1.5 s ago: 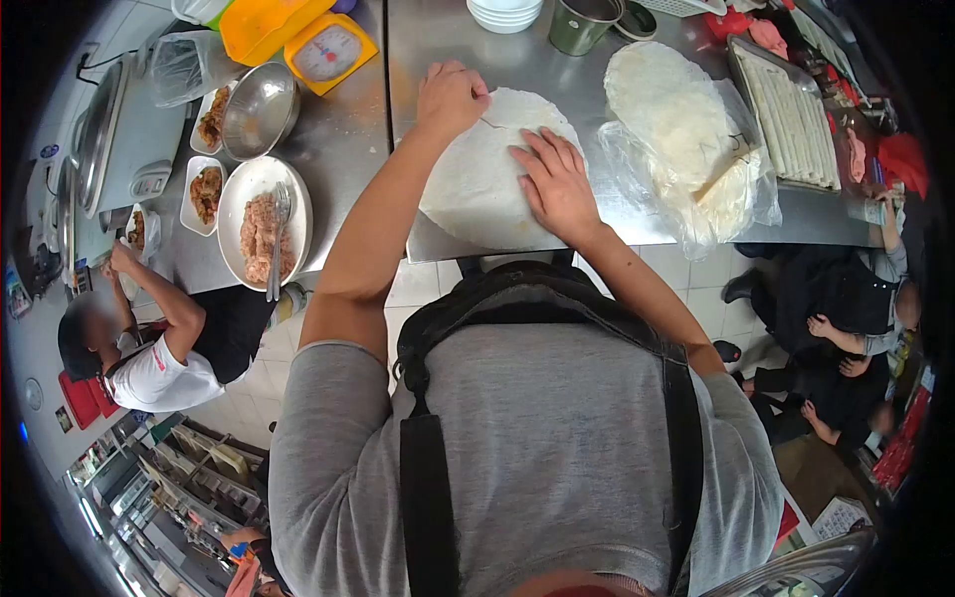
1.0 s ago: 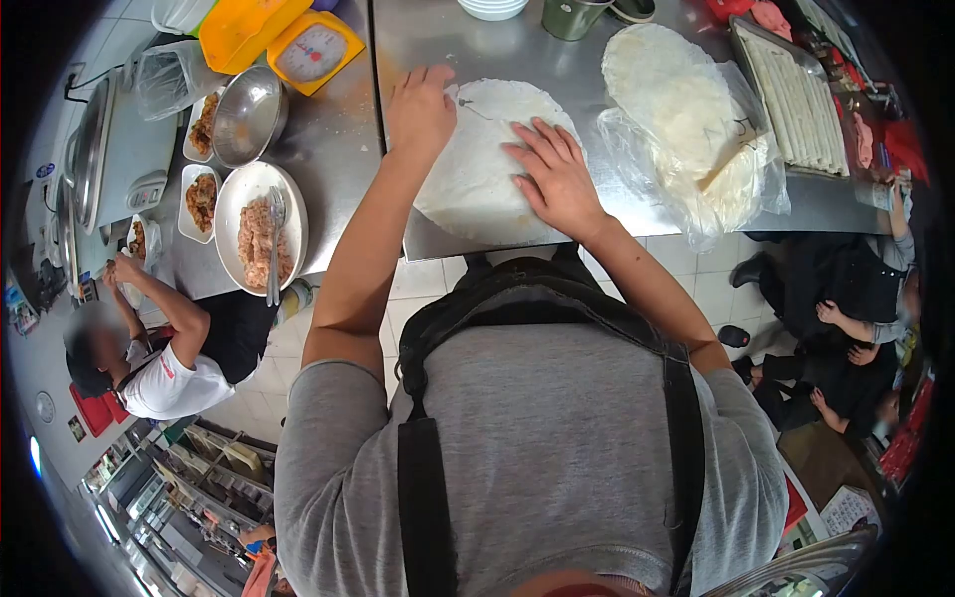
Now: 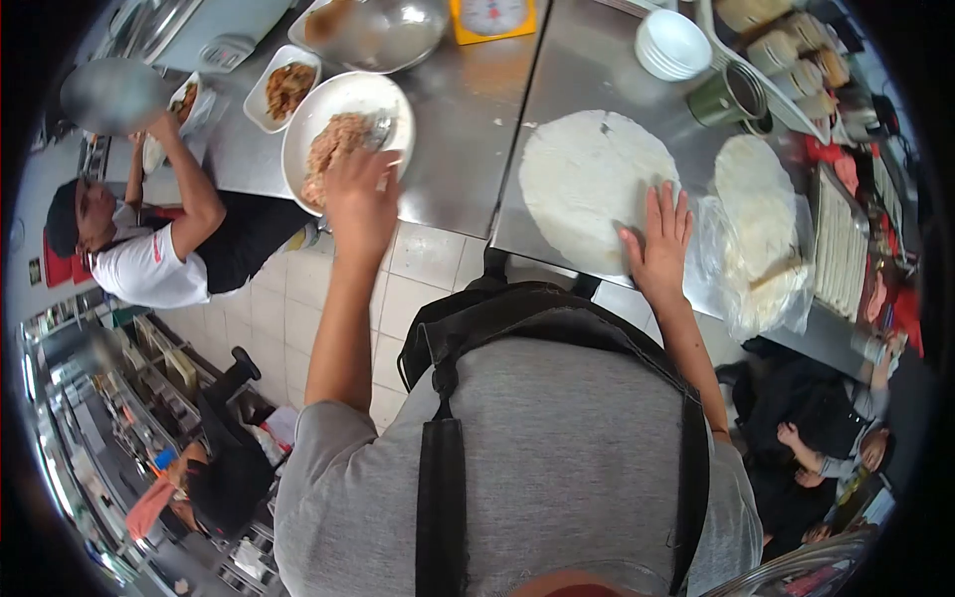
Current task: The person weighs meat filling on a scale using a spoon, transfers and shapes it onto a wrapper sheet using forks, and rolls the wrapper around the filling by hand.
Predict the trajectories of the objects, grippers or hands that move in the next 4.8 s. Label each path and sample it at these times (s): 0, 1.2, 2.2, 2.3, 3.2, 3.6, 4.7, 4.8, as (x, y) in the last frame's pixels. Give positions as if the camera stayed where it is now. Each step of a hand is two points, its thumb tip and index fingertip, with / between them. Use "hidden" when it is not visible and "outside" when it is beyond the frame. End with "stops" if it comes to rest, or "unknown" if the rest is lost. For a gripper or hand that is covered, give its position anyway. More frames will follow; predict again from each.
metal spoon: (376, 134) (338, 191) (314, 211) (293, 205) (350, 202) (286, 41) outside outside
metal fork: (384, 134) (369, 170) (369, 170) (373, 169) (390, 156) (561, 160) (699, 65) (695, 50)
portion of minced meat filling: hidden hidden (360, 194) (353, 193) (389, 165) outside outside outside
left hand: (392, 170)/(393, 158) (350, 222)/(346, 187) (304, 241)/(315, 216) (290, 244)/(299, 216) (343, 215)/(354, 203) (276, 58)/(297, 37) outside outside
right hand: (624, 228)/(653, 188) (405, 216)/(391, 221) (398, 199)/(384, 204) (400, 198)/(386, 201) (414, 187)/(396, 190) (554, 203)/(539, 190) (719, 125)/(719, 87) (701, 68)/(694, 29)

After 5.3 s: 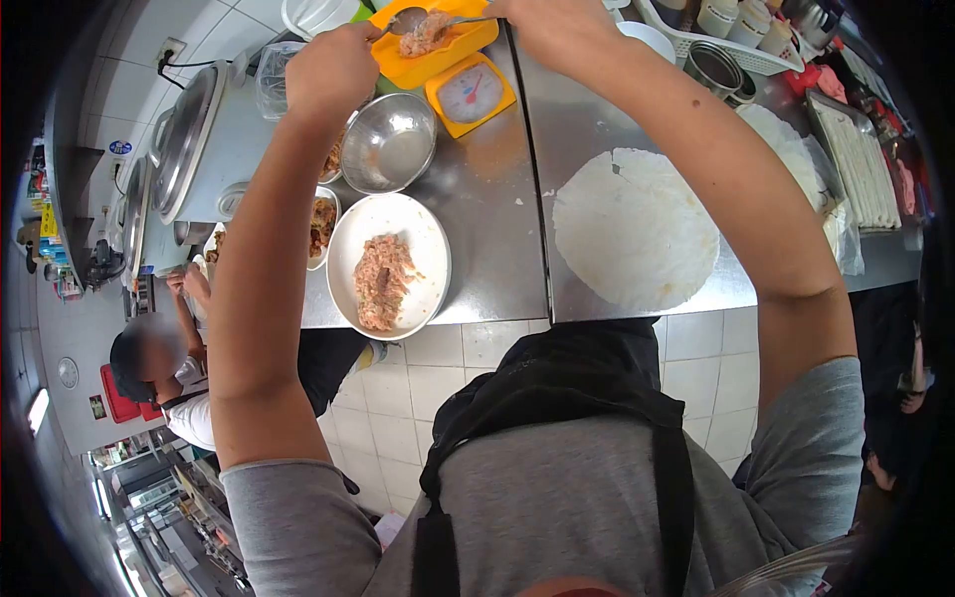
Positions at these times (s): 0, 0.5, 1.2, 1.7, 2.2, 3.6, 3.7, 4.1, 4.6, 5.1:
metal spoon: (385, 31) (368, 31) (383, 285) (364, 26) (401, 19) (346, 42) (355, 38) (396, 42) (409, 25) (394, 47)
metal fork: (470, 19) (445, 123) (420, 267) outside (472, 2) outside outside (458, 13) outside outside
left hand: (360, 50)/(374, 32) (343, 50)/(357, 35) (360, 326)/(363, 306) (334, 61)/(343, 42) (377, 40)/(384, 30) (316, 89)/(325, 66) (337, 66)/(344, 53) (375, 69)/(382, 58) (373, 46)/(388, 33) (378, 72)/(386, 65)
right hand: (523, 23)/(523, 21) outside (458, 276)/(443, 268) outside (509, 6)/(506, 8) (567, 3)/outside outside (513, 4)/(493, 5) (514, 9)/(500, 5) (499, 23)/(485, 12)

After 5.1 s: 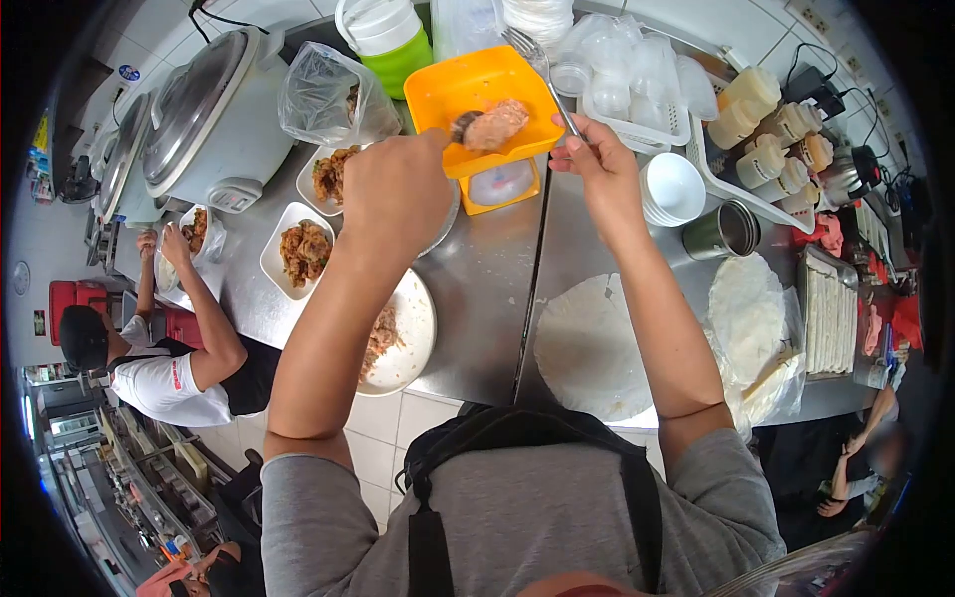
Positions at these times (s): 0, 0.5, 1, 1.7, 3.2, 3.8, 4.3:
metal spoon: (455, 131) (447, 92) (430, 136) (476, 107) (608, 362) (578, 367) (584, 361)
metal fork: (554, 93) (553, 96) (555, 98) (556, 97) (641, 390) (648, 392) (639, 399)
portion of minced meat filling: (495, 125) (510, 125) (510, 125) (510, 105) (623, 369) stops
left hand: (430, 157)/(438, 146) (414, 111)/(422, 96) (409, 143)/(409, 142) (456, 118)/(458, 112) (564, 373)/(592, 367) (544, 381)/(564, 376) (562, 373)/(579, 366)
right hand: (567, 138)/(557, 117) (567, 136)/(557, 119) (568, 138)/(558, 117) (571, 139)/(561, 119) (657, 429)/(653, 406) (661, 427)/(656, 405) (653, 432)/(650, 412)

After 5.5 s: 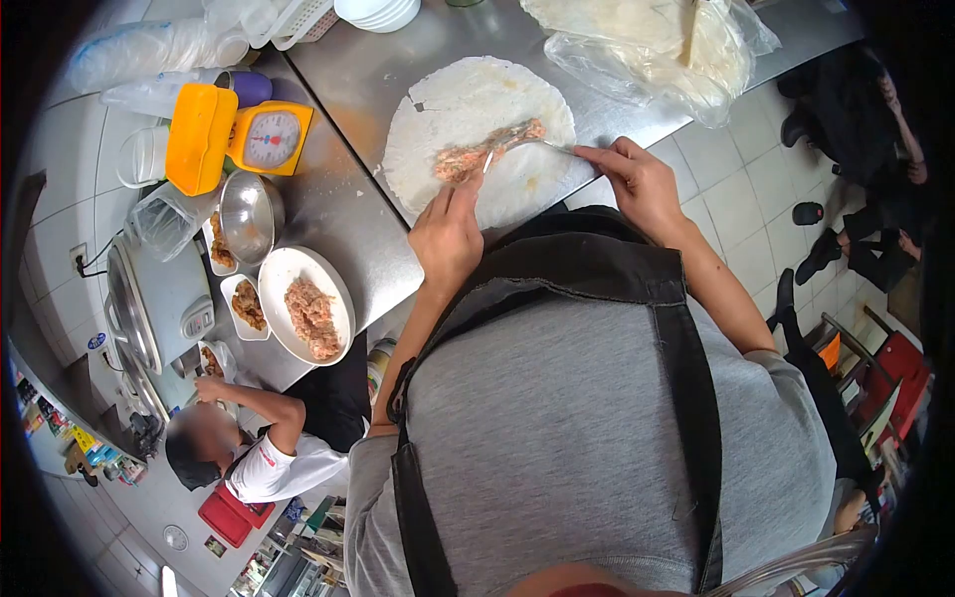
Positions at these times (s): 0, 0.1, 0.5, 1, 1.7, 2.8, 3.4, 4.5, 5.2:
metal spoon: (486, 164) (480, 161) (496, 157) (487, 139) (417, 161) (429, 205) (407, 212) (414, 200) (402, 221)
metal fork: (558, 146) (561, 144) (584, 141) (567, 148) (538, 168) (510, 172) (489, 178) (494, 182) (478, 190)
left hand: (466, 197)/(474, 174) (465, 196)/(473, 173) (470, 196)/(485, 172) (463, 169)/(478, 152) (404, 208)/(415, 182) (404, 245)/(416, 223) (395, 251)/(399, 232) (405, 236)/(408, 215) (389, 264)/(390, 242)
right hand: (606, 168)/(578, 149) (613, 166)/(586, 145) (634, 164)/(609, 145) (621, 164)/(594, 147) (594, 180)/(562, 165) (567, 186)/(532, 170) (549, 191)/(508, 176) (551, 191)/(510, 177) (536, 202)/(494, 185)

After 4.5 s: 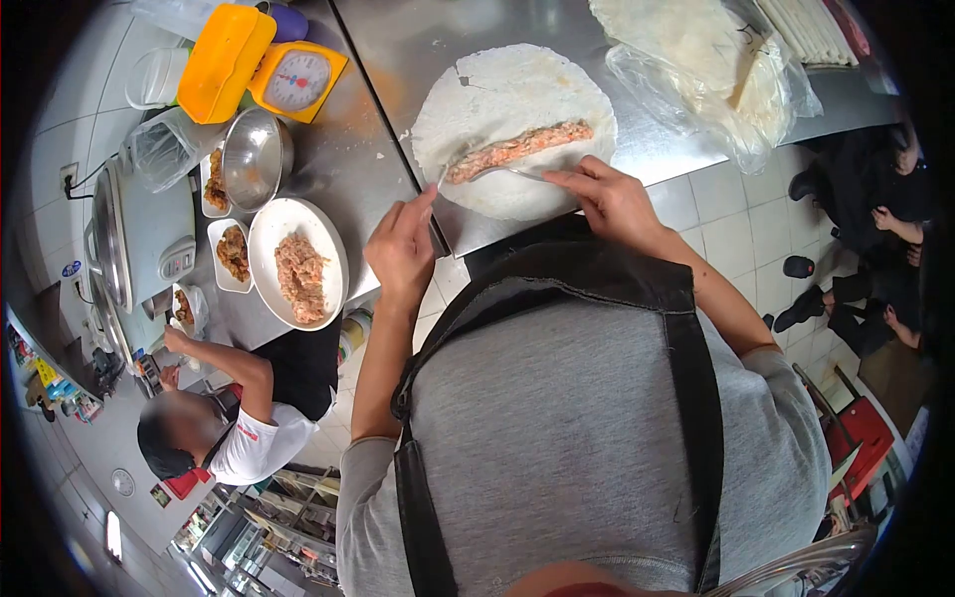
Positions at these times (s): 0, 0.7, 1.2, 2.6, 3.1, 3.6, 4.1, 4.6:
metal spoon: (443, 175) (425, 193) (425, 201) (527, 148) (543, 145) (497, 160) (473, 171) (420, 185)
metal fork: (528, 175) (510, 178) (522, 179) (627, 147) (614, 148) (597, 158) (567, 171) (523, 185)
left hand: (425, 210)/(434, 189) (402, 236)/(409, 213) (402, 236)/(410, 217) (497, 181)/(510, 158) (508, 181)/(528, 154) (472, 199)/(488, 170) (449, 200)/(465, 176) (409, 228)/(416, 205)
right hand: (582, 196)/(547, 173) (565, 203)/(528, 178) (577, 205)/(541, 180) (672, 173)/(648, 149) (658, 175)/(636, 153) (638, 180)/(616, 160) (614, 190)/(588, 170) (574, 194)/(545, 180)

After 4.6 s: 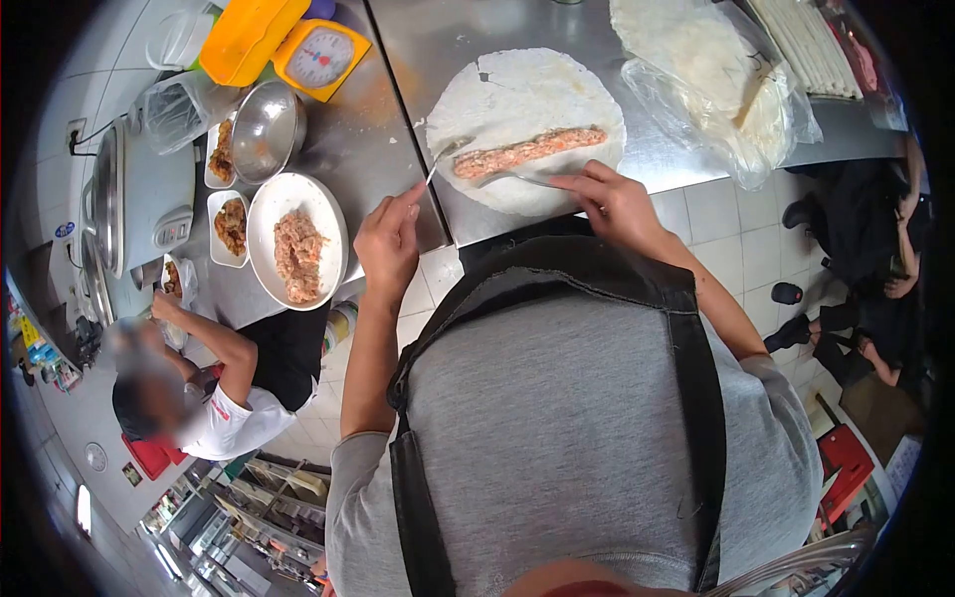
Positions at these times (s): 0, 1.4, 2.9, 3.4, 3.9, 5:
metal spoon: (433, 170) (316, 245) (312, 261) (312, 261) (312, 261) hidden
metal fork: (533, 181) (336, 255) (321, 251) (321, 251) (321, 251) hidden
portion of minced meat filling: (528, 151) (528, 151) (556, 144) (525, 155) stops
left hand: (416, 213)/(426, 190) (345, 252)/(335, 241) (565, 160)/(563, 128) (382, 114)/(402, 80) (265, 143)/(283, 131) (547, 98)/(595, 91)
right hand: (581, 195)/(554, 178) (365, 274)/(365, 231) (613, 147)/(617, 122) (610, 154)/(592, 114) (608, 156)/(594, 116) (610, 155)/(601, 124)

